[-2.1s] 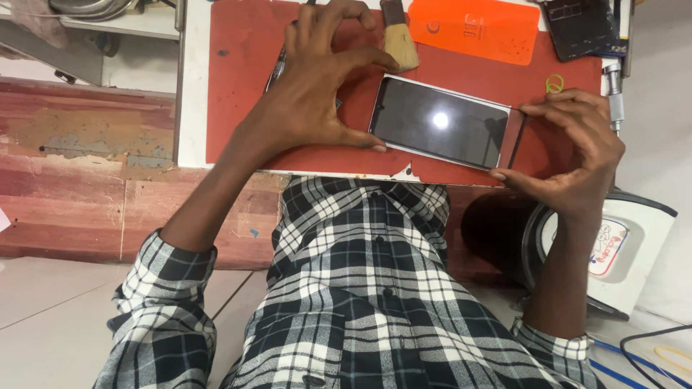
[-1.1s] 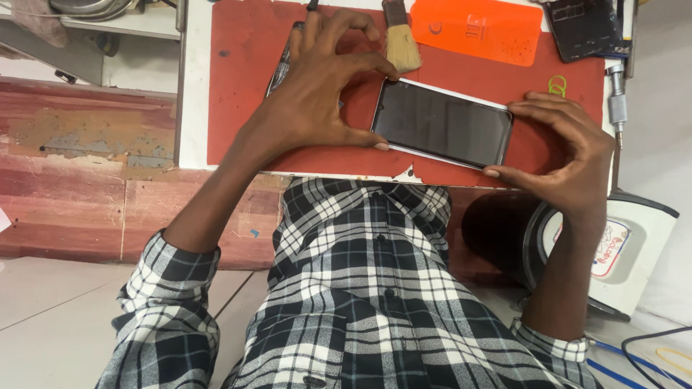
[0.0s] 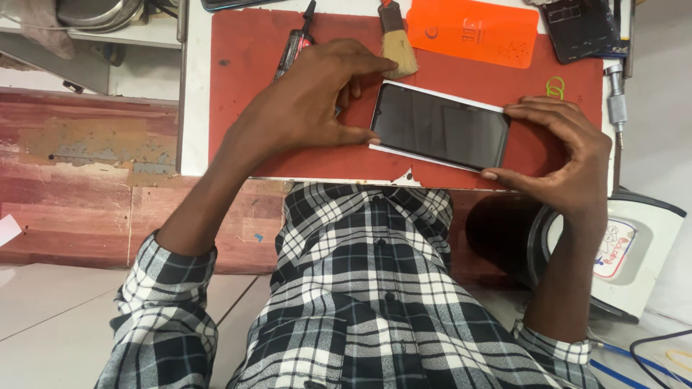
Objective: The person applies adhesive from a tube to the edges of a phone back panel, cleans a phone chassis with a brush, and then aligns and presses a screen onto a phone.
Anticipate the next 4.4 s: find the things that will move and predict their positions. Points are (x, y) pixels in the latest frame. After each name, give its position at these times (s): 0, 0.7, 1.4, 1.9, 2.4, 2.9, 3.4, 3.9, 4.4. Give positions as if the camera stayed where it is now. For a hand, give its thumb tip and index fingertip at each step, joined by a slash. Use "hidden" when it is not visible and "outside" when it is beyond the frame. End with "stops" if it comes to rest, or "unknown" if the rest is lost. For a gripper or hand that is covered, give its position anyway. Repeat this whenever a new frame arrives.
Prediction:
left hand: (372, 140)/(397, 65) (372, 144)/(395, 82) stops

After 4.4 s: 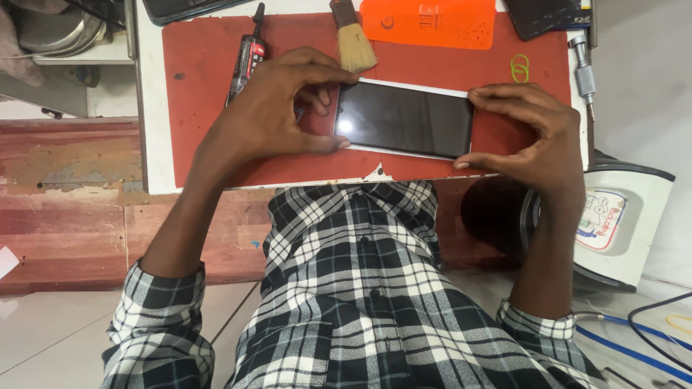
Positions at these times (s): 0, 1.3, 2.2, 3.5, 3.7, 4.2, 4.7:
right hand: (456, 163)/(476, 98) (456, 160)/(481, 98) (464, 158)/(496, 93) (468, 155)/(499, 90) (465, 157)/(496, 93) (461, 159)/(491, 98) (461, 161)/(486, 103)

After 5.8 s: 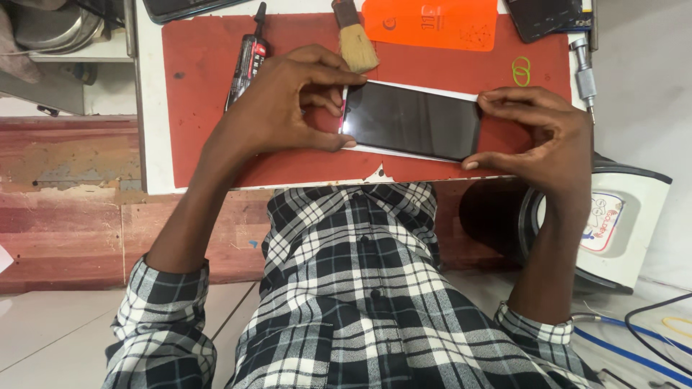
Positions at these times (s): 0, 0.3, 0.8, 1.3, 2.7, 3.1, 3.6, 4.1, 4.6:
black-edged glass screen protector: (411, 121) (411, 121) (409, 121) (402, 124) (400, 138) stops
left hand: (346, 144)/(361, 81) (347, 144)/(362, 80) (347, 143)/(365, 75) (340, 153)/(357, 80) (337, 128)/(337, 100) (337, 132)/(339, 103) (335, 142)/(340, 105) (331, 148)/(342, 107) (350, 104)/(355, 103)
right hand: (467, 159)/(485, 100) (469, 155)/(485, 98) (472, 163)/(485, 92) (464, 173)/(479, 97) (459, 180)/(476, 119) stops

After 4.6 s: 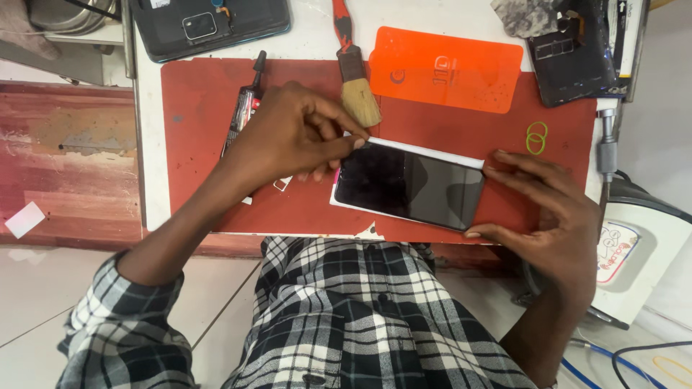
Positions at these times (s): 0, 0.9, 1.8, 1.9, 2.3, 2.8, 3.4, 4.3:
left hand: (355, 144)/(361, 140) (408, 157)/(397, 160) (420, 190)/(429, 155) (418, 191)/(428, 155) (415, 197)/(427, 157) (414, 202)/(434, 157) (413, 203)/(436, 157) (422, 200)/(447, 139)

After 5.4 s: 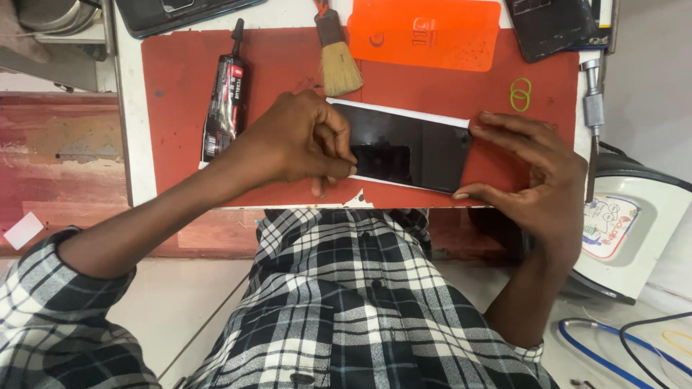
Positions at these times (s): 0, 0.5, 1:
left hand: (350, 171)/(335, 170) (374, 176)/(356, 182) (409, 177)/(389, 180)

